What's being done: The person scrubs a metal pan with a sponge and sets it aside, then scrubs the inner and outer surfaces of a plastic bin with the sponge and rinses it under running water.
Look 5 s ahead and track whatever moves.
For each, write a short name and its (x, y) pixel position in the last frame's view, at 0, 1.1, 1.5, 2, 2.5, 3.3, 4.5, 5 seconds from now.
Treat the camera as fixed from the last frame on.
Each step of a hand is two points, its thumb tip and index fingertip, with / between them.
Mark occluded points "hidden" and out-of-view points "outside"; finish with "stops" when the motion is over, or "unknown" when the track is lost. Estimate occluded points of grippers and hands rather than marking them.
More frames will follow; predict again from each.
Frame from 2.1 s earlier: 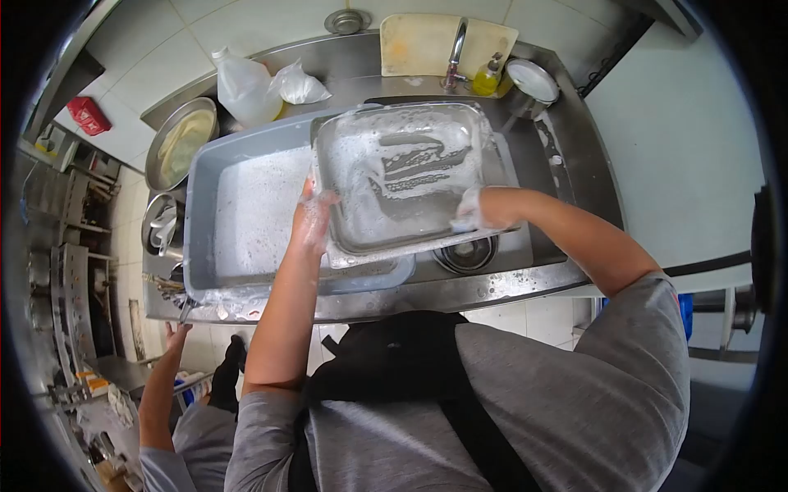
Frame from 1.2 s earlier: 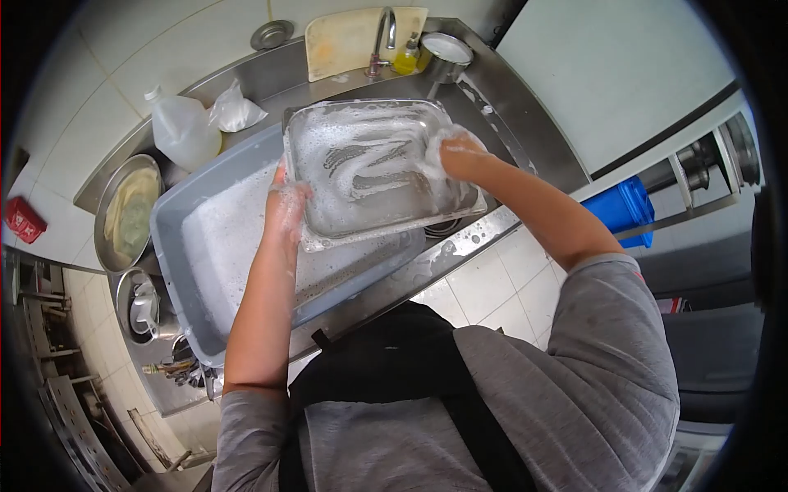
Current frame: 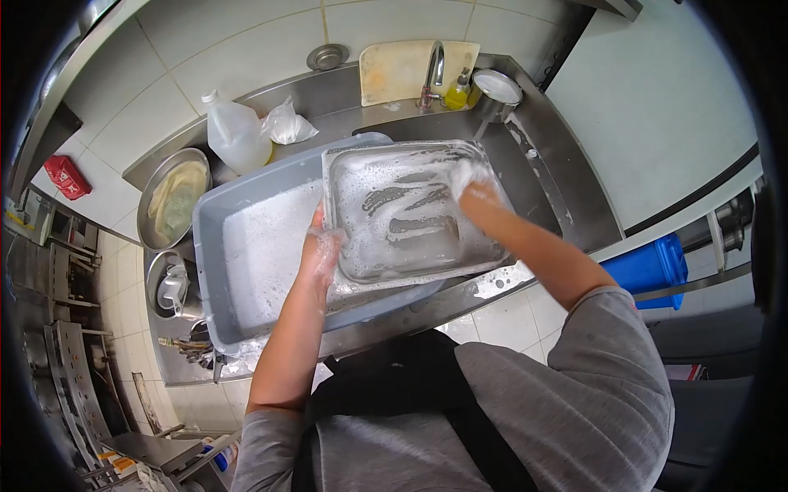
rectangular metal pan: (415, 212) (423, 230) (393, 204) (378, 191) (355, 177) (347, 245) (299, 239) (305, 196)
soapy blue sponge: (465, 180) (375, 285) (460, 179) (390, 163) (536, 156) (338, 210) (467, 157) (436, 179)
left hand: (343, 236)/(331, 195) (337, 218)/(347, 201) (332, 166)/(339, 196) (304, 178)/(304, 203) (194, 187)/(224, 165) (261, 218)/(274, 210) (155, 248)/(182, 226) (215, 237)/(222, 227)
right hand: (455, 171)/(454, 167) (387, 311)/(376, 285) (396, 203)/(440, 163) (388, 147)/(402, 136) (513, 122)/(496, 105) (289, 213)/(332, 180) (466, 121)/(447, 116) (407, 179)/(381, 162)

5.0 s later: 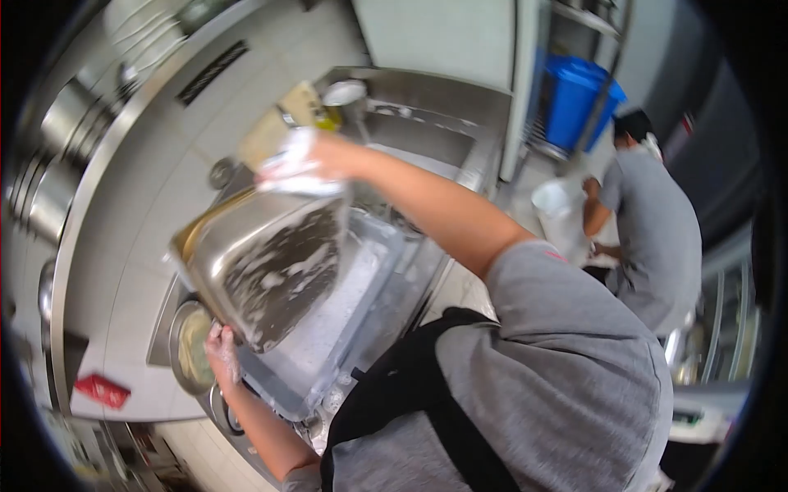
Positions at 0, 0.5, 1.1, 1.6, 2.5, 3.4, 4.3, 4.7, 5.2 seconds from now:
rectangular metal pan: (265, 261) (274, 254) (259, 268) (250, 284) (249, 286) (317, 352) (194, 457) (276, 491) (275, 459)
soapy blue sponge: (295, 170) (248, 249) (313, 224) (309, 242) (328, 174) (397, 328) (387, 225) stops
left hand: (226, 327)/(229, 322) (194, 300)/(208, 286) (208, 361)/(217, 327) (209, 397)/(211, 354) (228, 399)/(221, 368) (230, 405)/(259, 376) outside outside outside
right hand: (280, 183)/(262, 187) (246, 248)/(252, 210) (301, 245)/(301, 235) (275, 278)/(266, 263) (271, 174)/(273, 186) (349, 380)/(353, 360) (361, 238)/(358, 224) (362, 244)/(360, 231) (362, 248)/(363, 232)

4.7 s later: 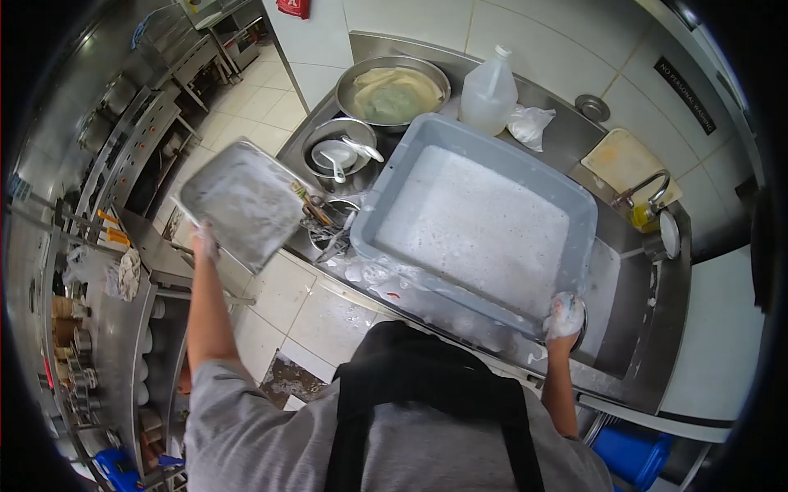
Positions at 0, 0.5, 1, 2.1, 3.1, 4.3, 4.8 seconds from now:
rectangular metal pan: (243, 203) (282, 198) (284, 191) stops
soapy blue sponge: (564, 316) (568, 315) (555, 310) (678, 239) (667, 236) stops
gray plastic bin: (477, 228) (477, 228) (490, 232) (415, 233) (461, 239) stops
left hand: (205, 222)/(194, 214) (234, 203)/(224, 197) (403, 210)/(414, 205) (377, 263)/(382, 258) (504, 276)/(493, 272) stops
right hand: (557, 301)/(566, 293) (552, 300)/(564, 296) (545, 295)/(562, 291) (680, 227)/(686, 228) (556, 283)/(560, 283) (538, 291)/(540, 287) (541, 291)/(542, 287)

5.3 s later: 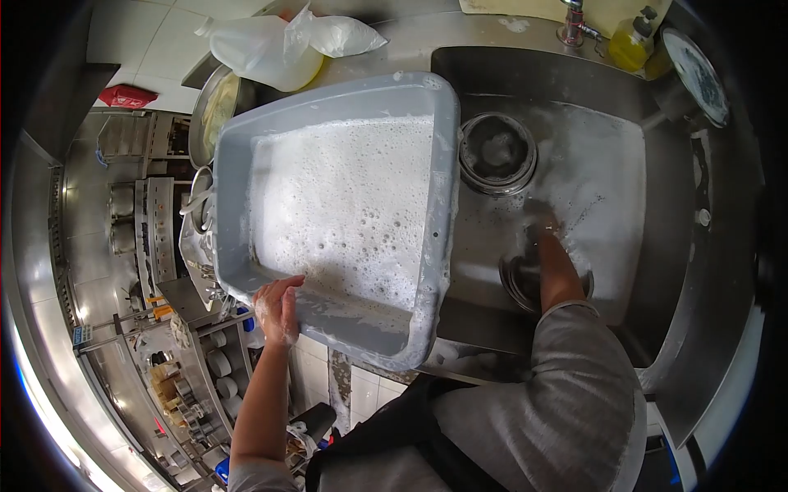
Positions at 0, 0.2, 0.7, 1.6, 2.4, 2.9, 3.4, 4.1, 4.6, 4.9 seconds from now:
small steel bowl: (496, 150) (496, 150) (496, 151) (394, 41) stops
right hand: (527, 220)/(525, 211) (531, 218)/(531, 213) (521, 132)/(526, 119) (497, 39)/(492, 45) (535, 213)/(543, 202) (536, 203)/(559, 189) (543, 203)/(557, 196) (449, 28)/(446, 27) (549, 204)/(552, 200) (545, 217)/(547, 209)

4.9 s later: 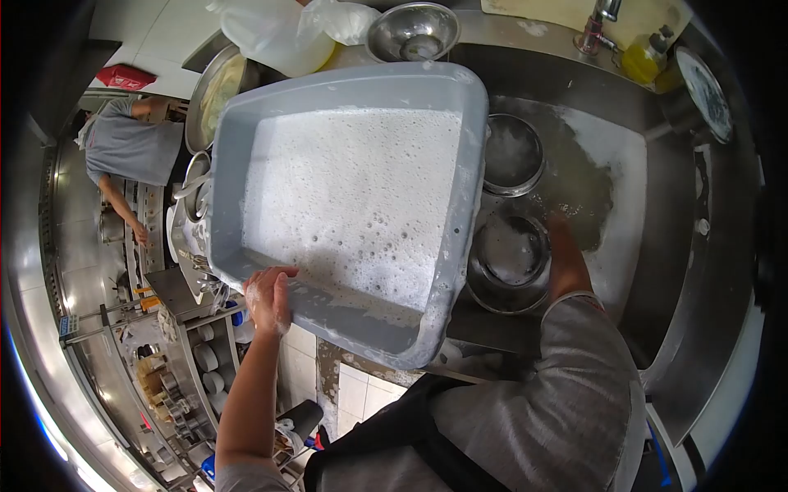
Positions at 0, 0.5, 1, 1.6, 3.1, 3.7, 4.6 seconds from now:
gray plastic bin: (348, 207) (350, 207) (346, 210) (323, 219) (395, 245) (438, 232) (518, 142)
stack of steel bowls: (510, 256) (510, 256) (499, 259) (500, 274) stops
left hand: (285, 275)/(293, 273) (285, 273)/(294, 272) (283, 272)/(292, 270) (296, 287)/(300, 291) (258, 258)/(229, 229) (285, 293)/(263, 256) (279, 419)/(227, 466)
right hand: (546, 219)/(547, 211) (547, 216)/(548, 213) (521, 223)/(527, 219) (509, 223)/(518, 208) (573, 232)/(588, 206) (565, 231)/(575, 220) (586, 185)/(600, 176)

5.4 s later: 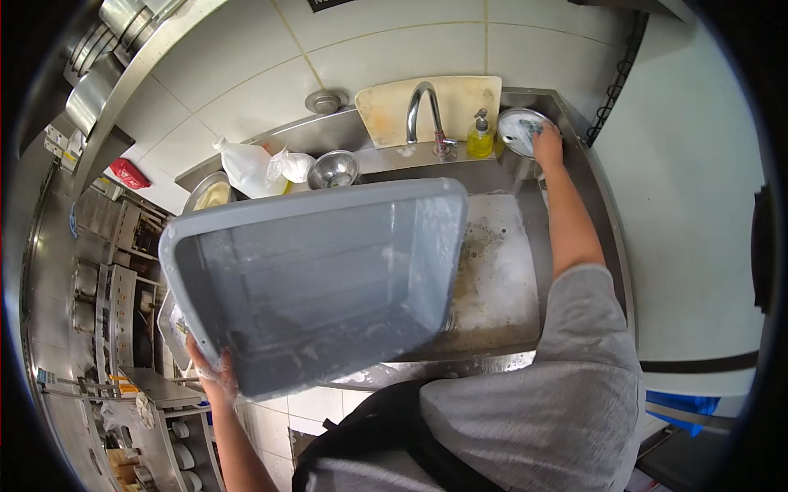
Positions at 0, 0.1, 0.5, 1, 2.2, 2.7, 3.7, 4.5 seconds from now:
soapy blue sponge: (528, 130) (527, 130) (539, 113) (357, 275) (414, 227) (327, 276) (343, 263) (323, 327)
gray plastic bin: (318, 285) (320, 286) (370, 278) (368, 288) (329, 296) (333, 301) (362, 291) (361, 294)
left hand: (221, 349)/(195, 329) (225, 347)/(199, 326) (272, 322)/(255, 309) (290, 314)/(267, 291) (288, 311)/(273, 287) (287, 306)/(274, 287) (288, 309)/(269, 282) (287, 302)/(270, 280)
right hand: (532, 132)/(537, 129) (528, 134)/(535, 128) (541, 121)/(551, 115) (365, 288)/(355, 259) (399, 245)/(415, 222) (329, 296)/(318, 274) (353, 277)/(350, 251) (325, 346)/(312, 328)

